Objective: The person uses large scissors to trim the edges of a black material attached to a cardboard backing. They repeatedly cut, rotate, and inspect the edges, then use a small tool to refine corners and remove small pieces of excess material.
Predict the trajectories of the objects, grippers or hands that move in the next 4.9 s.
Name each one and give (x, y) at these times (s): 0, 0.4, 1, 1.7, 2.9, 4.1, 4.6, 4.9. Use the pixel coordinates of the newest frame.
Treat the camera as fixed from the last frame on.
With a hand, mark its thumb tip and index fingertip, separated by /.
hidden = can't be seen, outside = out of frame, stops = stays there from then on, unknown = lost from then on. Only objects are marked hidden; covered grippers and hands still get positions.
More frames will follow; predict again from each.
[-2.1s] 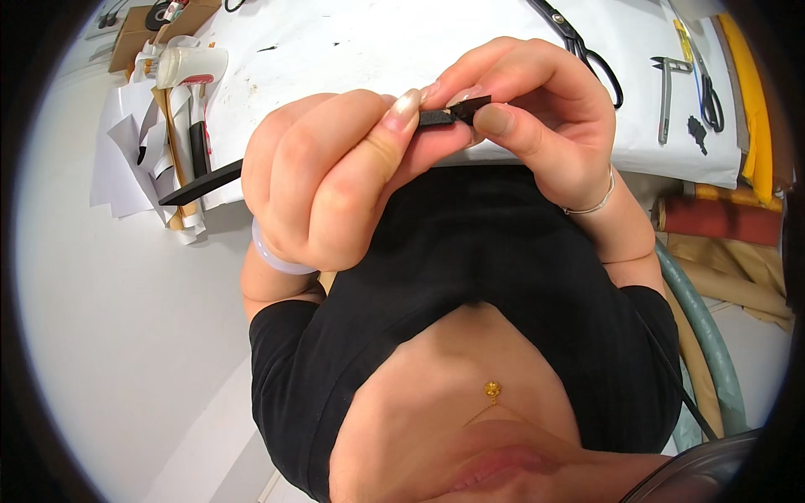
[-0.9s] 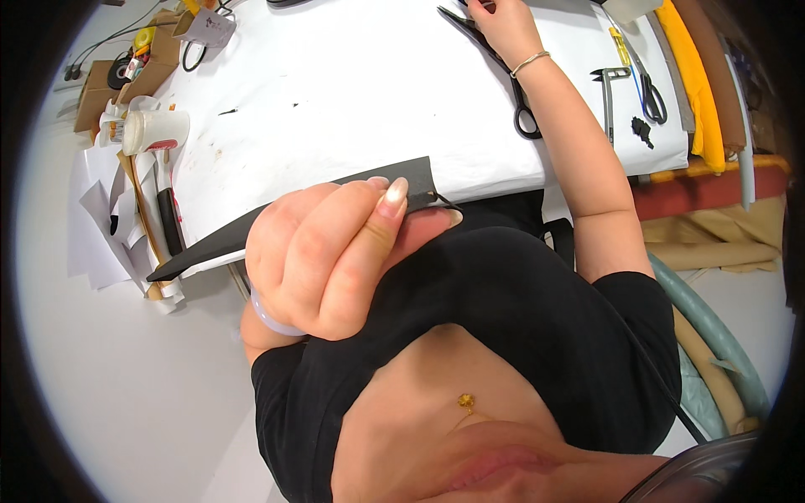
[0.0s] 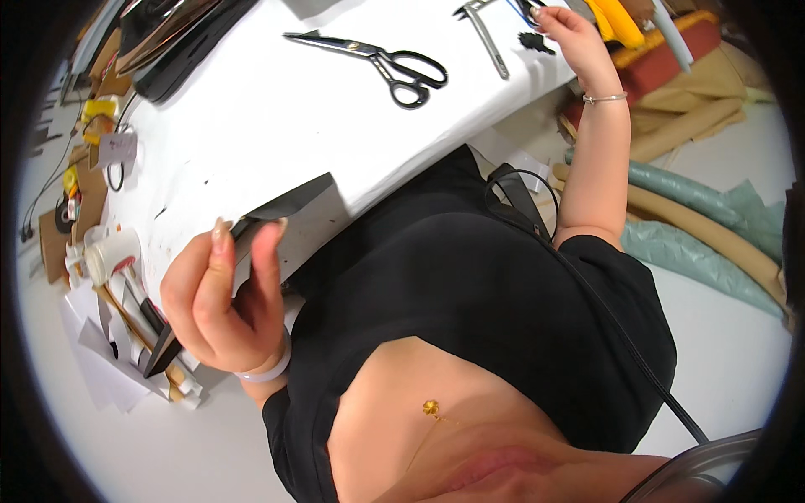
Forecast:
black-covered cardboard panel: (252, 251) (251, 254) (217, 272) (199, 269) (198, 324) (258, 249) (211, 298) (201, 305)
small black scrap with a thin tail: hidden hidden hidden hidden (191, 152) (174, 219) (190, 208) (193, 201)
left hand: (273, 221)/(219, 229) (268, 227)/(221, 243) (285, 221)/(227, 229) (287, 222)/(233, 228) (180, 221)/(152, 193) (175, 238)/(165, 223) (198, 225)/(175, 218) (194, 223)/(181, 219)
right hand: (531, 17)/(527, 20) (530, 38)/(546, 45) (526, 10)/(533, 6) (323, 23)/(334, 23) (199, 140)/(196, 161) (543, 45)/(544, 40) (532, 37)/(534, 30) (538, 29)/(551, 28)

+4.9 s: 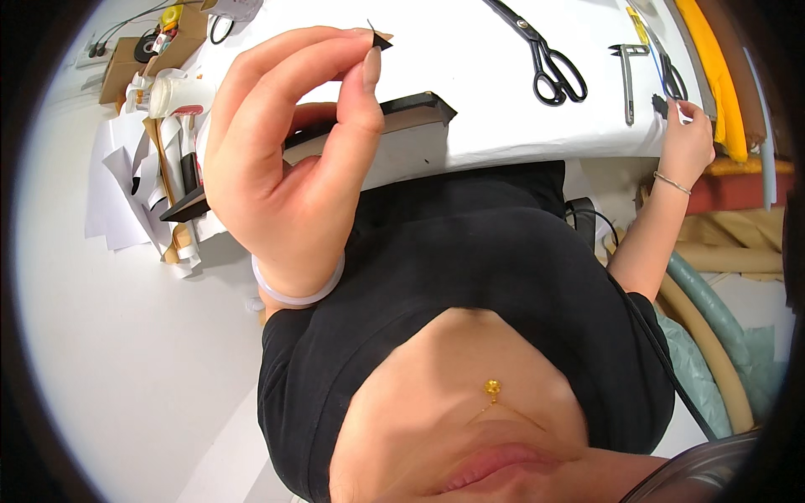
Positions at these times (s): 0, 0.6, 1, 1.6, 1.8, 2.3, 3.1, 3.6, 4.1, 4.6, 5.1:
small black scrap with a thin tail: (380, 41) (371, 40) (376, 49) (375, 48) (372, 57) (375, 68) (361, 64) (356, 45) (372, 65) (381, 49) (454, 8)
left hand: (362, 63)/(356, 49) (349, 69)/(346, 44) (360, 71)/(350, 46) (345, 67)/(337, 46) (350, 78)/(345, 55) (345, 93)/(339, 66) (343, 84)/(337, 62) (345, 71)/(340, 47) (346, 85)/(354, 64) (376, 84)/(363, 49) (389, 88)/(383, 29)
right hand: (672, 100)/(682, 105) (446, 125)/(433, 88) (426, 122)/(408, 95) (449, 143)/(432, 97) (452, 133)/(435, 103) (457, 134)/(437, 114) (455, 103)/(433, 104) (446, 141)/(431, 85) (453, 90)/(432, 84) (441, 55)/(422, 31) (472, 6)/outside

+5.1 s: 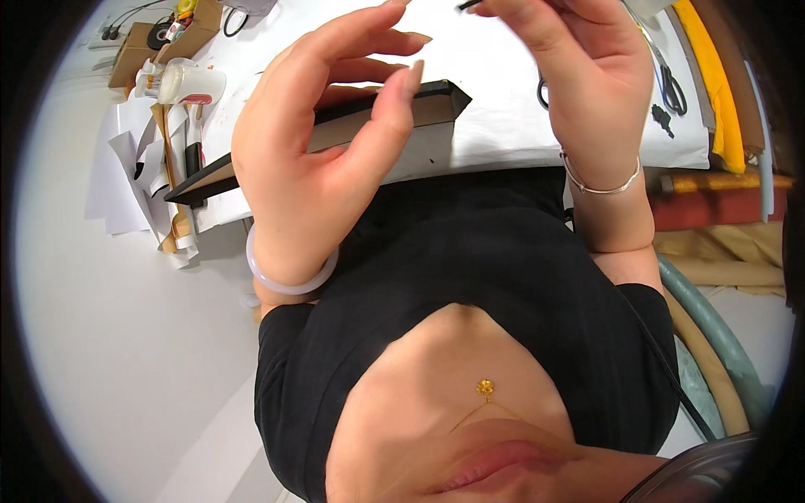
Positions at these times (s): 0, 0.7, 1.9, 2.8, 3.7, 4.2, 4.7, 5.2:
black-covered cardboard panel: (324, 135) (331, 115) (385, 116) (303, 143) (303, 140) (293, 149) stops
large black scissors: (542, 86) (542, 86) (542, 86) (542, 86) (540, 44) (593, 95) (555, 116) (544, 117)
black triangular patch: hidden hidden hidden (425, 57) (354, 6) (358, 16) (365, 15) (367, 16)
left hand: (405, 75)/(404, 20) (390, 91)/(401, 61) (390, 83)/(399, 54) (395, 86)/(396, 61) (350, 42)/(358, 30) (334, 41)/(356, 32) (335, 44)/(350, 36) (347, 45)/(362, 46)
right hand: (486, 4)/outside (605, 57)/(604, 49) (684, 110)/(686, 103) (474, 62)/outside (554, 79)/(565, 75) (628, 227)/(603, 142) (590, 253)/(582, 162) (580, 255)/(576, 168)

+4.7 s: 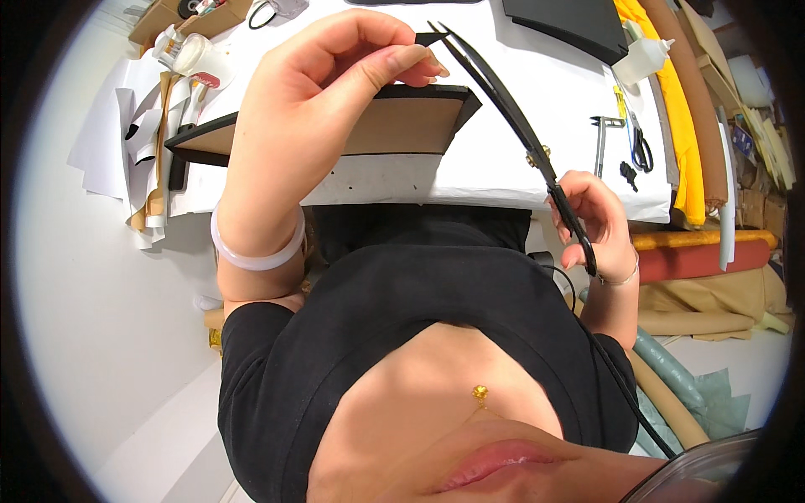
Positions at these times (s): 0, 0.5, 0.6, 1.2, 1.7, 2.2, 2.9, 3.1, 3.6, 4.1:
black-covered cardboard panel: (333, 127) (335, 128) (335, 129) (339, 128) (343, 127) (351, 120) (355, 117) (357, 114) (365, 119) (382, 113)
large black scissors: (538, 156) (529, 155) (529, 156) (536, 160) (537, 161) (537, 160) (551, 116) (547, 118) (553, 109) (553, 109)
black triangular patch: (428, 38) (431, 38) (430, 39) (429, 49) (436, 48) (439, 52) (437, 44) (442, 50) (441, 63) (443, 94)
left hand: (400, 51)/(408, 50) (411, 55)/(417, 60) (412, 56)/(417, 60) (401, 61)/(410, 62) (404, 59)/(412, 60) (404, 56)/(407, 47) (406, 50)/(410, 48) (412, 53)/(418, 48) (406, 66)/(412, 61) (408, 86)/(414, 84)
right hand: (558, 272)/(556, 197) (549, 273)/(550, 201) (548, 271)/(550, 201) (551, 263)/(562, 203) (552, 260)/(561, 203) (552, 260)/(561, 202) (554, 162)/(566, 154) (551, 156)/(565, 146) (526, 121)/(535, 101) (474, 107)/(471, 88)

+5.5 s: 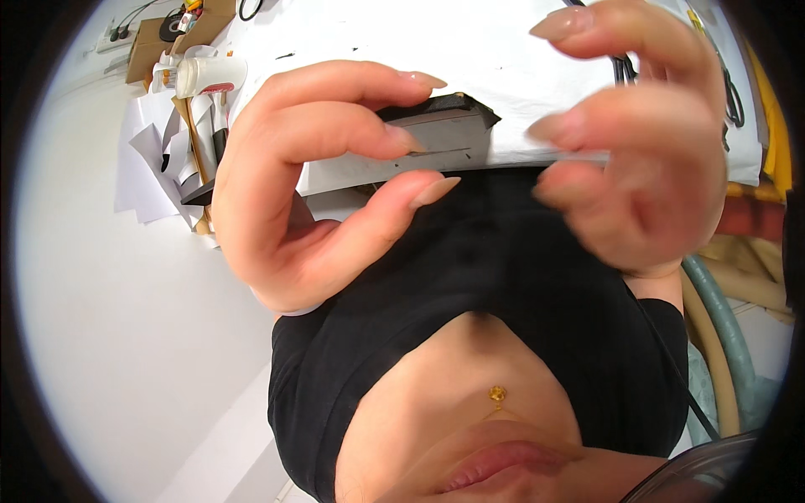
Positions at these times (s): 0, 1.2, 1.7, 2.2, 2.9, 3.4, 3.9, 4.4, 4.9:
black-covered cardboard panel: (340, 138) (351, 160) (331, 174) (351, 159) (344, 165) stops
black triangular patch: hidden hidden hidden (506, 123) (489, 143) (490, 146) (494, 148) (497, 147) (489, 147)
left hand: (419, 183)/(382, 141) (432, 133)/outside (454, 148)/(481, 19) (434, 156)/(446, 49) (428, 163)/(424, 53) (426, 161)/(415, 46) (428, 157)/(422, 37) (430, 151)/(427, 26) (432, 155)/(430, 42)
right hand: (557, 123)/(557, 89) (548, 95)/(527, 65) (534, 60)/(555, 31) (522, 97)/(521, 112) (512, 136)/(524, 133) (501, 137)/(520, 133) (504, 162)/(518, 141) (514, 196)/(520, 153) (533, 164)/(567, 100)

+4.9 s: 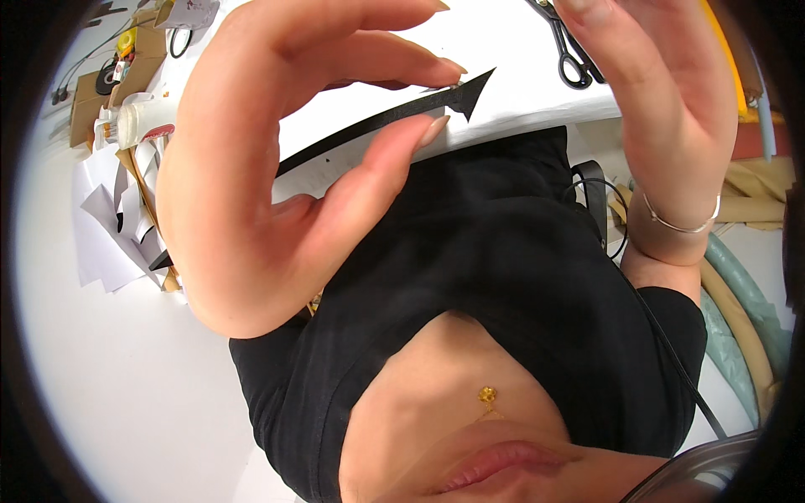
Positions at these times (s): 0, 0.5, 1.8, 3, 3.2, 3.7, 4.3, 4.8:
black-covered cardboard panel: (314, 148) (317, 153) (313, 151) (311, 146) (311, 145) (305, 144) (301, 125) (285, 119)
large black scissors: (556, 20) (556, 20) (556, 20) (556, 20) (556, 20) (551, 18) (547, 3) (661, 56)
black triangular patch: (470, 93) (463, 103) (468, 89) (458, 78) (451, 82) (437, 36) (428, 27) (430, 24)
left hand: (406, 122)/outside (393, 129)/(385, 0) (371, 130)/outside (392, 109)/(427, 9) (381, 111)/(427, 26) (361, 82)/(405, 40) (365, 76)/(423, 7) (393, 66)/(429, 13)
right hand: (516, 104)/(541, 31) (476, 114)/(479, 87) (466, 108)/(467, 61) (438, 49)/(444, 35) (595, 107)/(614, 43) (582, 72)/(587, 50) (588, 51)/(578, 52) (658, 83)/(696, 50)

